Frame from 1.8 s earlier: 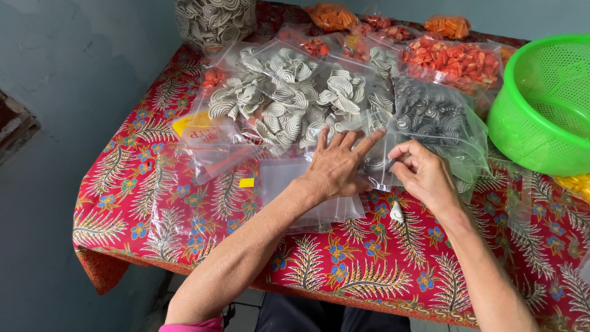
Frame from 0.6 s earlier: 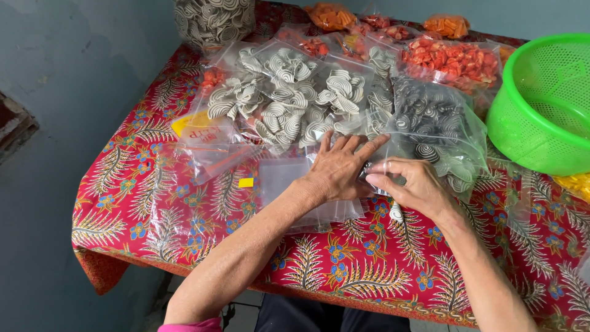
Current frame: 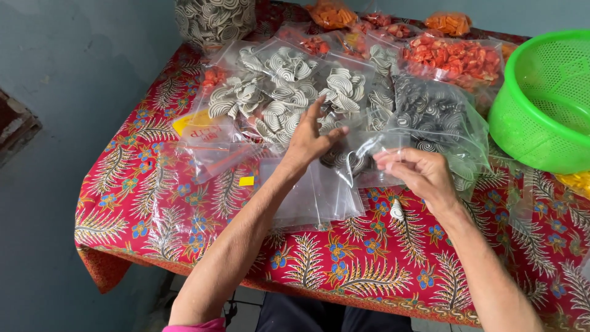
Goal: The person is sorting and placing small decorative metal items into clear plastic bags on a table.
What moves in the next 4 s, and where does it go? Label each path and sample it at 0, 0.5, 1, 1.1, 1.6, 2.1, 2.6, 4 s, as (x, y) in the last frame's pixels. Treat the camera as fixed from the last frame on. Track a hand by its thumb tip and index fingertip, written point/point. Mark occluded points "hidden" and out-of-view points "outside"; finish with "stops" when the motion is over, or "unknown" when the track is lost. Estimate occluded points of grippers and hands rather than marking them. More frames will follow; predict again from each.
small clear zip bag of dark spiral pieces: (363, 157) (371, 143) (371, 143) (371, 143) (373, 145) (371, 148) stops
left hand: (347, 129)/(324, 96) (354, 145)/(356, 128) (361, 152)/(361, 142) (364, 166)/(364, 146) (363, 160)/(360, 140) (359, 158)/(357, 148) (361, 151)/(358, 150) (360, 154)/(357, 153)
right hand: (386, 168)/(379, 162) (386, 171)/(377, 165) (385, 175)/(378, 170) (384, 179)/(378, 172) (383, 165)/(381, 165) (392, 178)/(394, 178) (382, 167)/(380, 162) (387, 170)/(379, 142)

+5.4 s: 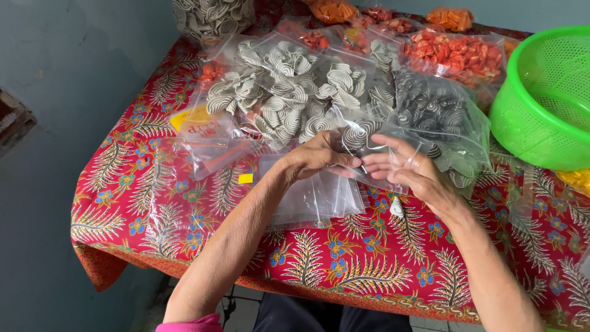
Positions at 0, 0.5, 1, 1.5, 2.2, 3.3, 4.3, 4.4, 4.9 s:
left hand: (364, 164)/(367, 147) (360, 164)/(362, 143) (362, 175)/(368, 145) (366, 166)/(366, 156) (366, 157)/(363, 154) (364, 142)/(362, 142) (351, 135)/(348, 137) (352, 138)/(350, 139) (351, 140)/(348, 142)
right hand: (387, 178)/(371, 138) (377, 178)/(369, 173) (380, 185)/(363, 174) (385, 181)/(374, 174) (385, 176)/(364, 151) (383, 172)/(376, 136) (429, 146)/(408, 154) (427, 154)/(412, 163) (421, 146)/(428, 118)

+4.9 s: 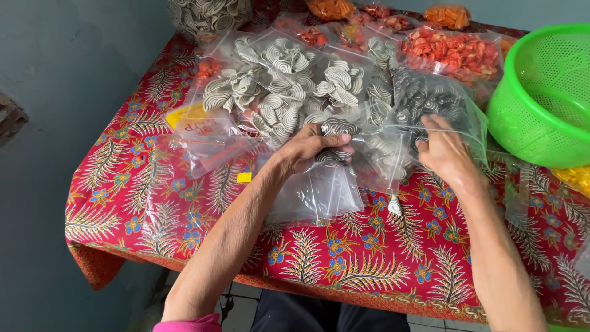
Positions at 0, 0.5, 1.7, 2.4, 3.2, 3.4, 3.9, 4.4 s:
dark spiral-patterned piece: (419, 141) (419, 142) (417, 151) (387, 152) (377, 156) (376, 158) (367, 159) (356, 165)
left hand: (349, 139)/(346, 141) (350, 141)/(347, 141) (344, 129)/(345, 128) (346, 130)/(345, 129) (350, 136)/(346, 134) stops
right hand: (418, 145)/(426, 117) (417, 145)/(406, 122) (410, 158)/(409, 133) (405, 157)/(400, 125) (401, 159)/(406, 127) (401, 157)/(406, 126) (398, 157)/(407, 117) (388, 164)/(395, 124)

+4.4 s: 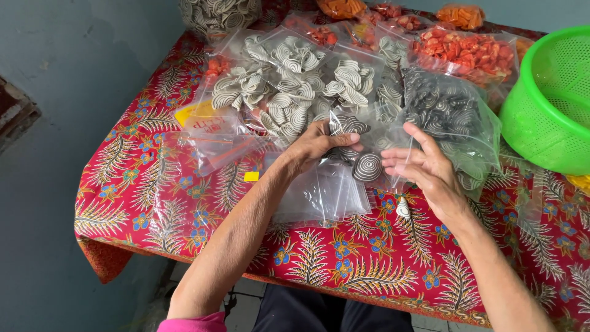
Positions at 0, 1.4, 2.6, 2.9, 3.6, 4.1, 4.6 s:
dark spiral-patterned piece: hidden (428, 144) (427, 145) (431, 149) (408, 156) (388, 166) (377, 157)
right hand: (397, 166)/(405, 125) (451, 158)/(435, 139) (427, 149)/(430, 138) (431, 151)/(443, 137) (410, 160)/(413, 153) (415, 155)/(410, 148) (412, 170)/(393, 164)

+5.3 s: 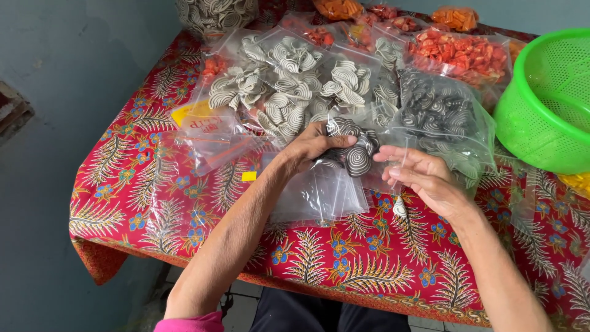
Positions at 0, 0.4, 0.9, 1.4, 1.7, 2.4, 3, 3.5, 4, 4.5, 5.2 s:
dark spiral-patterned piece: (369, 143) (373, 149) (379, 171) stops
dark spiral-patterned piece: hidden hidden hidden hidden hidden hidden (418, 148) (430, 153) (414, 168) (392, 168) (389, 159)
left hand: (359, 141)/(354, 139) (360, 146)/(354, 138) (355, 148)/(355, 139) stops
right hand: (393, 174)/(382, 151) (399, 159)/(391, 149) (452, 149)/(439, 150) (423, 149)/(416, 117) (421, 150)/(402, 124) (430, 153)/(410, 137) (419, 152)/(411, 143) (428, 157)/(422, 146) (411, 172)/(413, 165) (401, 170)/(408, 166) (421, 169)/(428, 139)

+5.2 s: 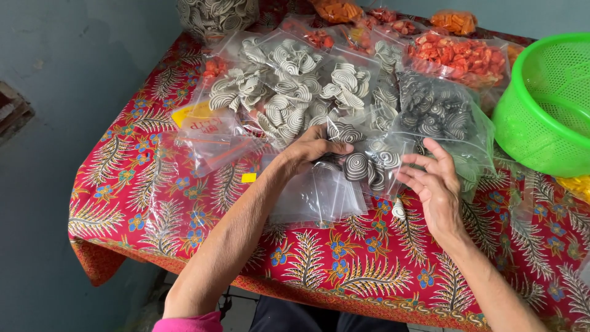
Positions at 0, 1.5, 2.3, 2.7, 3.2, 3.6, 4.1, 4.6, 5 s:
small clear zip bag of dark spiral pieces: (364, 159) (348, 122) (330, 172) (331, 172) (330, 174) (334, 178) (335, 181) (339, 182) (343, 184)
dark spiral-patterned piece: (356, 167) (349, 126) (340, 175) (340, 176) (336, 179) (341, 185) (343, 188) (348, 187) (352, 191)
dark spiral-patterned piece: (387, 160) (363, 108) hidden hidden hidden hidden hidden hidden hidden
left hand: (354, 152)/(348, 143) (336, 113)/(323, 102) (348, 124)/(343, 133) (347, 131)/(343, 134) (347, 138)/(347, 134) (354, 146)/(358, 143) (355, 150)/(357, 146) (348, 145)/(351, 144) (349, 147)/(354, 146)
right hand: (419, 171)/(426, 141) (387, 120)/(404, 92) (363, 153)/(361, 127) (362, 146)/(356, 150) (358, 150)/(355, 153) (358, 151)/(355, 153) (360, 152)/(357, 152) stops

